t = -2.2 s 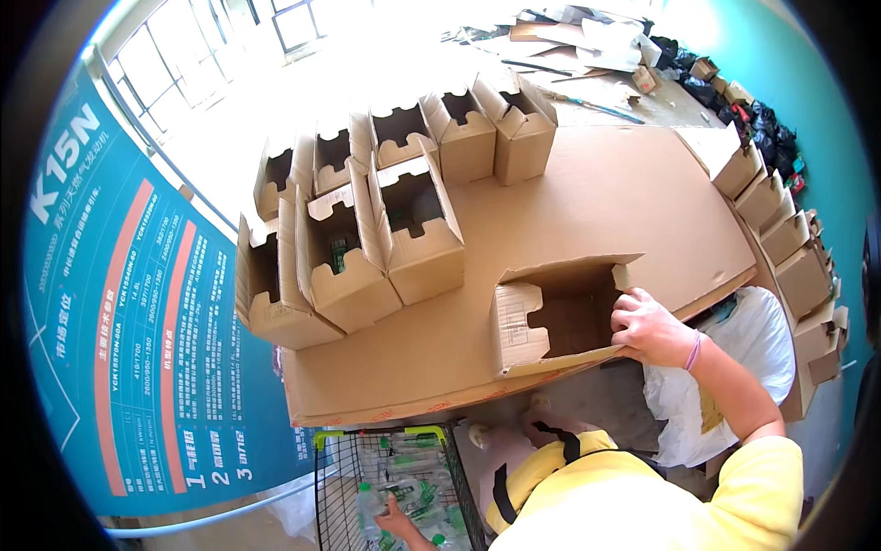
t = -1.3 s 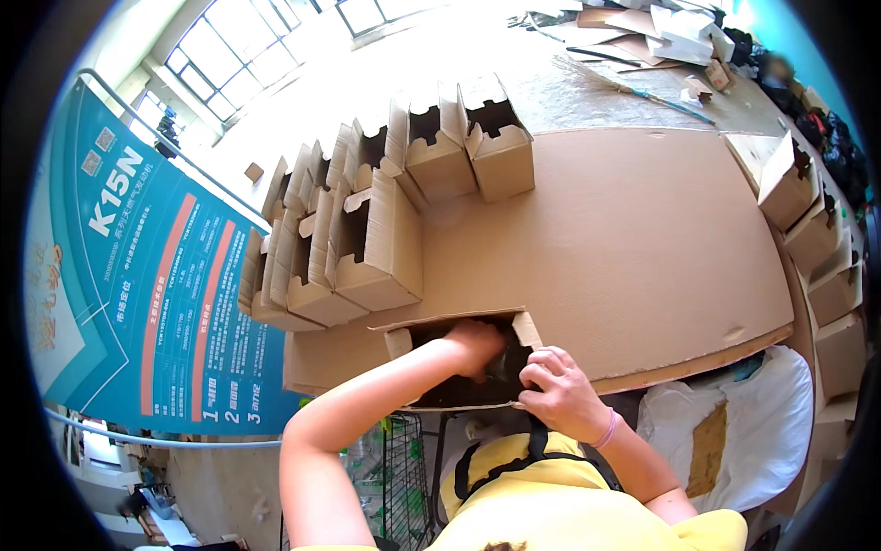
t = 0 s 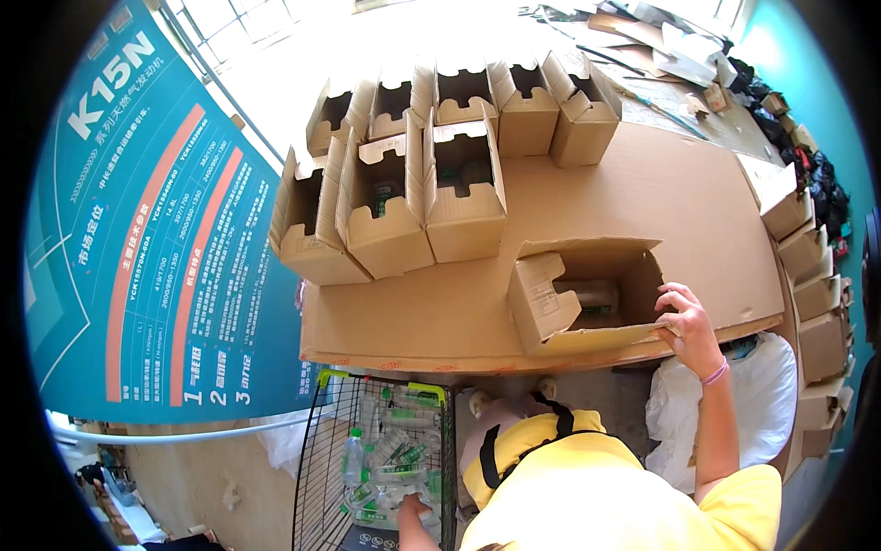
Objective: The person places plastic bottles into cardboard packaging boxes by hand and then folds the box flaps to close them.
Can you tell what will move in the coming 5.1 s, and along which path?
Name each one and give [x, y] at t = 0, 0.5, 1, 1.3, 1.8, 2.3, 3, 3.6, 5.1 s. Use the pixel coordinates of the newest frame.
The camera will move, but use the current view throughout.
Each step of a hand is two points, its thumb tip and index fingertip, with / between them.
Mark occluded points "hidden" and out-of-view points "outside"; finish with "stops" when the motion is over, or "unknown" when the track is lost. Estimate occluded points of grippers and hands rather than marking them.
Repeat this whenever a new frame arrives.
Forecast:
brown cardboard box: [588, 296] [588, 297] [586, 297] [592, 304] [594, 289] [600, 296] [578, 297] [576, 297] [523, 179]
clear plastic bottle with green cap: hidden [423, 521] [342, 424] [611, 313] hidden hidden [603, 285] hidden hidden
left hand: [431, 509]/[416, 493] [430, 505]/[414, 499] [332, 461]/[310, 459] [550, 337]/[498, 305] [600, 322]/[603, 312] [594, 332]/[593, 323] [547, 253]/[534, 213] [562, 384]/[580, 320] [526, 214]/[515, 183]
right hand: [657, 334]/[661, 327] [659, 333]/[663, 328] [643, 340]/[650, 333] [638, 344]/[644, 338] [637, 336]/[638, 333] [634, 339]/[638, 334] [634, 306]/[652, 276] [630, 267]/[633, 256] [688, 226]/[692, 214]

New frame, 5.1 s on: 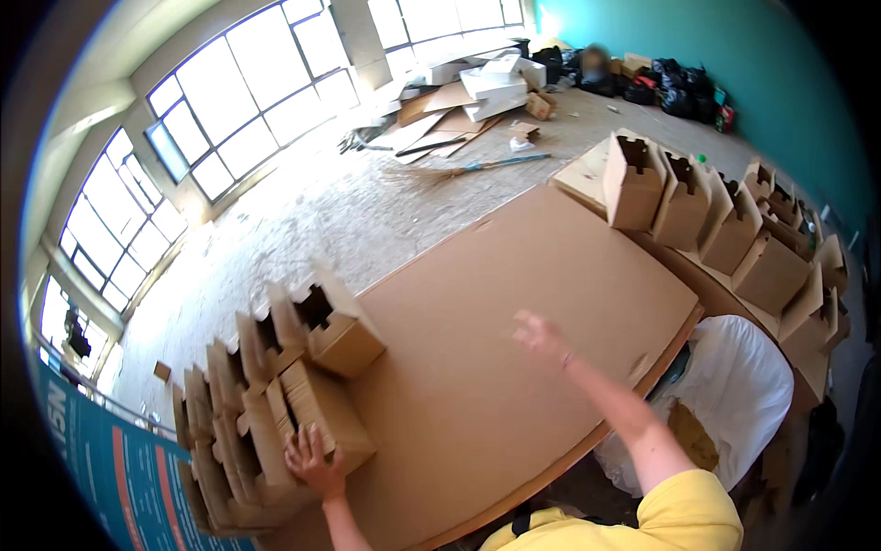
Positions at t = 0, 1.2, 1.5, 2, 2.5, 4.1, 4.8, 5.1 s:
brown cardboard box: [325, 413] [321, 415] [310, 422] stops
brown cardboard box: [633, 182] [585, 229] [476, 419] [387, 503] [382, 523] [369, 539] [355, 537] [352, 526]
clear plastic bottle with green cap: hidden hidden hidden hidden hidden outside [381, 510] [377, 515]
left hand: [337, 447]/[314, 429] [343, 445]/[314, 426] [359, 459]/[331, 442] outside outside outside [403, 499]/[404, 488] [373, 510]/[371, 493]
right hand: [514, 337]/[518, 314] [651, 260]/[640, 256] [554, 388]/[547, 382] [459, 496]/[454, 499] [452, 544]/[426, 536] outside outside outside/[420, 549]

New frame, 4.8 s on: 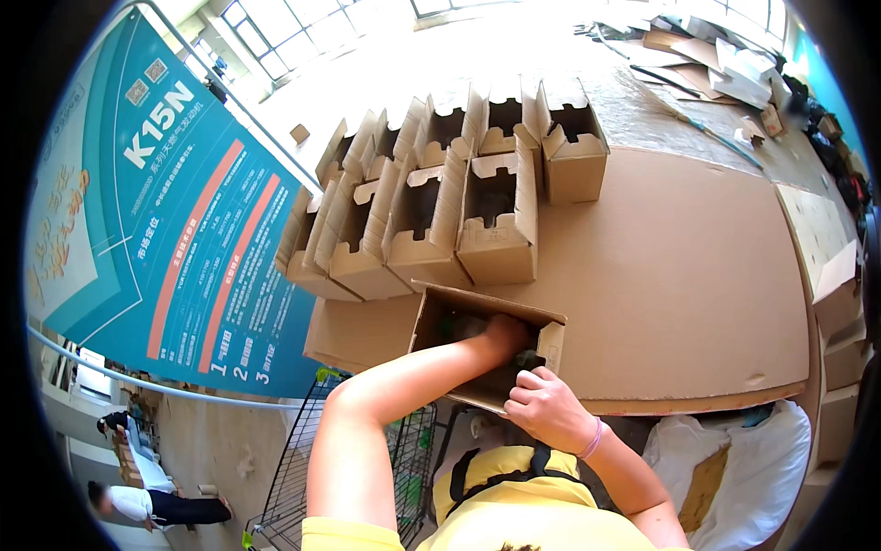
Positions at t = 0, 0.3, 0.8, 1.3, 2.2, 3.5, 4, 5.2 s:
brown cardboard box: [485, 347] [482, 334] [467, 336] [476, 335] [474, 333] [486, 336] [478, 337] [569, 310]
clear plastic bottle with green cap: hidden hidden hidden hidden [362, 459] [493, 371] hidden hidden
left hand: [519, 341]/[526, 332] [502, 332]/[512, 314] [402, 465]/[394, 462] [443, 491]/[425, 479] [354, 470]/[330, 454] [468, 366]/[486, 354] [439, 349]/[432, 326] [572, 392]/[571, 343]
right hand: [510, 413]/[520, 412] [523, 398]/[536, 398] [531, 398]/[540, 394] [545, 401]/[554, 394] [527, 401]/[532, 394] [515, 405]/[520, 397] [533, 374]/[549, 346] [633, 266]/[625, 251]

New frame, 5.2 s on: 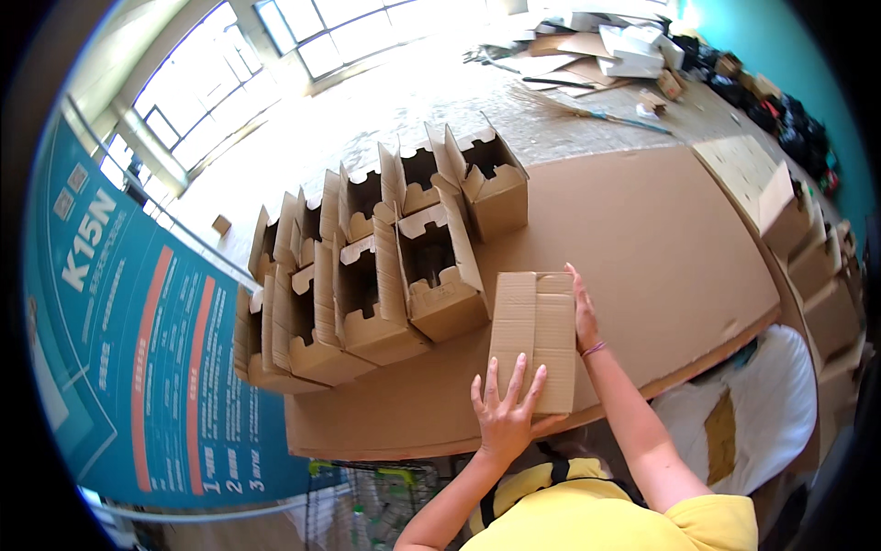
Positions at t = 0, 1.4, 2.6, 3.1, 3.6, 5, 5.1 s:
brown cardboard box: [533, 342] [528, 249] [512, 246] stops
brown cardboard box: [785, 209] [791, 216] [444, 444] [371, 444] [367, 425] [459, 420] [456, 420]
clear plastic bottle with green cap: hidden hidden hidden [415, 521] [436, 511] [474, 412] [469, 404]
left hand: [561, 413]/[544, 371] [531, 295]/[505, 265] [336, 462]/[329, 445] [396, 518]/[396, 515] [452, 521]/[437, 509] [465, 432]/[472, 390] [464, 413]/[466, 398]
right hand: [578, 278]/[566, 265] [764, 255]/[769, 248] [568, 461]/[528, 469] [507, 456]/[473, 412] [500, 474]/[485, 456] [523, 450]/[524, 448] [519, 456]/[520, 454]

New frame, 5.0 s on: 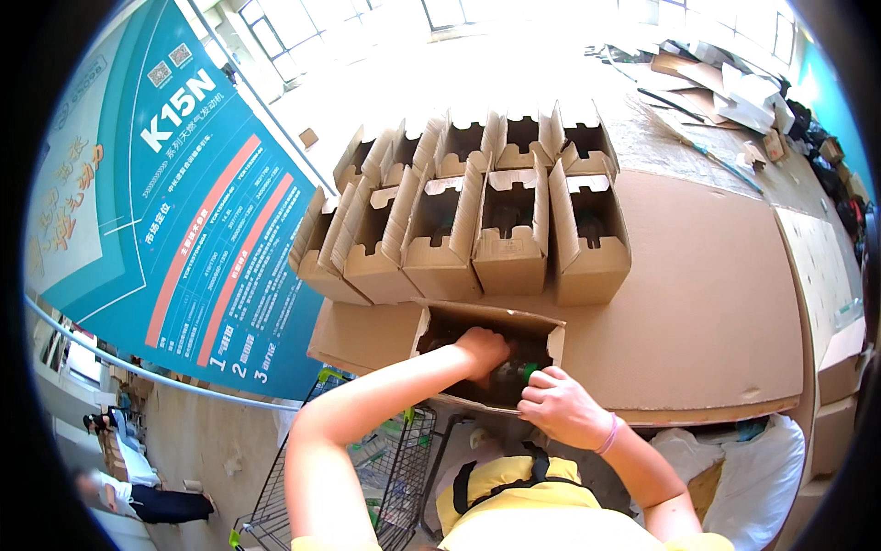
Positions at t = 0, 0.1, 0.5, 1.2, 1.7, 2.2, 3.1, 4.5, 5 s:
brown cardboard box: [489, 358] [485, 359] [487, 348] [496, 344] [507, 347] [498, 342] [496, 341] [490, 342] [489, 345]
clear plastic bottle with green cap: [498, 369] [496, 361] [505, 348] [505, 348] [505, 348] [505, 348] hidden hidden hidden
clear plastic bottle with green cap: hidden hidden hidden [411, 433] [428, 448] [367, 447] [505, 365] hidden hidden
left hand: [482, 385]/[504, 349] [488, 369]/[495, 355] [500, 337]/[498, 335] [404, 432]/[407, 435] [420, 436]/[422, 451] [368, 441]/[363, 441] [480, 388]/[505, 355] [453, 343]/[435, 298] [448, 362]/[476, 314]
right hand: [530, 416]/[532, 415] [524, 422]/[526, 419] [536, 408]/[539, 404] [566, 396]/[565, 389] [552, 402]/[568, 395] [556, 402]/[555, 394] [524, 396]/[529, 390] [541, 368]/[569, 336] [551, 368]/[574, 350]

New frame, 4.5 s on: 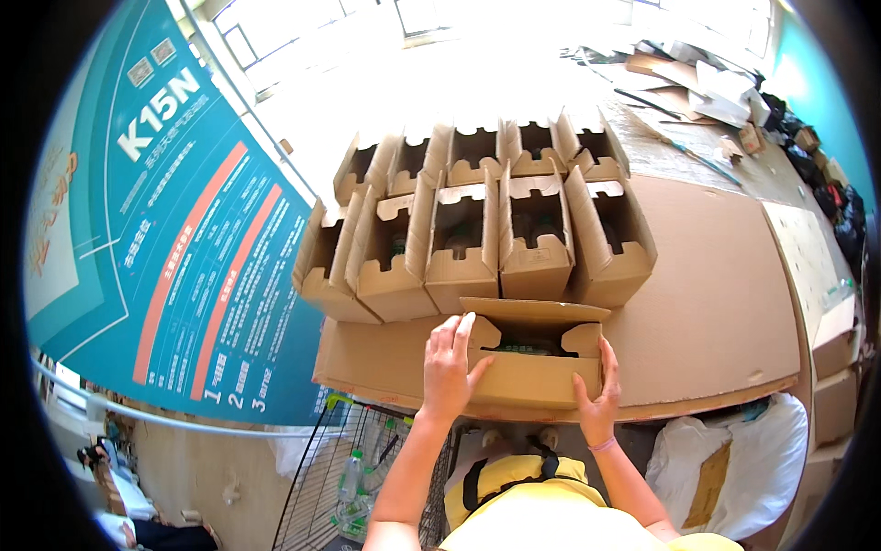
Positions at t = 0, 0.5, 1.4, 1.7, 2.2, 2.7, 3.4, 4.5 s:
brown cardboard box: [533, 355] [529, 358] [581, 360] [676, 314] [687, 264] [644, 174] stops
brown cardboard box: [834, 340] [834, 340] [834, 340] [834, 340] [834, 340] [834, 340] [834, 340] [684, 324]
left hand: [488, 359]/[470, 315] [486, 379]/[511, 328] [510, 424]/[549, 368] [674, 389]/[676, 325] [690, 328]/[686, 286] [661, 208]/[643, 180] [655, 328]/[665, 295] [597, 390]/[592, 373]
right hand: [578, 375]/[602, 341] [585, 374]/[604, 354] [642, 360]/[632, 347] [716, 274]/[706, 263] [701, 314]/[682, 298] [742, 334]/[718, 317] [837, 336]/[854, 330] [746, 370]/[742, 368]

